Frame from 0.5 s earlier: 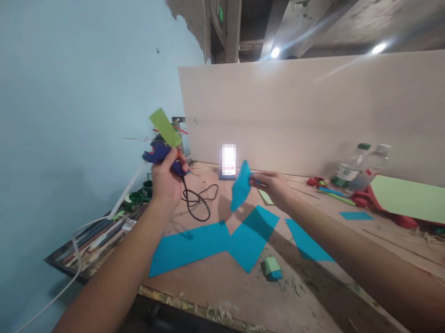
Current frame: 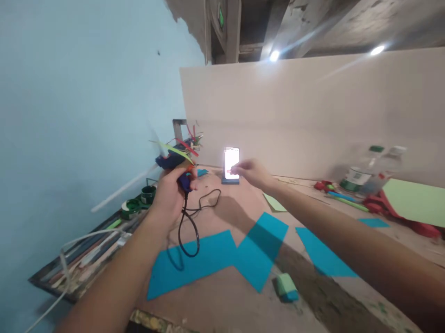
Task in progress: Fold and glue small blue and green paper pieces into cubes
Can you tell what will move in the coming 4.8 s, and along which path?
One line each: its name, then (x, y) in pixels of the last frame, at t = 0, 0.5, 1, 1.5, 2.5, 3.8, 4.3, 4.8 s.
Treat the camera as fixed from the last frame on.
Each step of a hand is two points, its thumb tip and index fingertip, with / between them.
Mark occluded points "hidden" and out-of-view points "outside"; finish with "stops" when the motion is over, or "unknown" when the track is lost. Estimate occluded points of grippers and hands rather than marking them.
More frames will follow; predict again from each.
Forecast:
blue hot glue gun: (177, 163) (264, 225) (255, 227) (254, 229) (254, 230) (255, 230) (252, 225) (219, 191)
green paper strip: (178, 153) (272, 257) (259, 252) (260, 259) (261, 260) (261, 260) (258, 257) (259, 269)
small blue paper strip: hidden (292, 234) (289, 241) (287, 240) (287, 242) (287, 242) (287, 244) (294, 239)
left hand: (196, 164)/(195, 168) (264, 234)/(251, 248) (259, 240)/(247, 253) (259, 243)/(245, 252) (260, 243)/(244, 256) (262, 244)/(242, 259) (256, 238)/(242, 248) (224, 195)/(217, 197)
right hand: (229, 169)/(230, 172) (296, 239)/(291, 243) (292, 245)/(287, 247) (291, 246)/(285, 248) (291, 247)/(285, 249) (289, 247)/(285, 250) (290, 248)/(287, 251) (294, 243)/(292, 247)

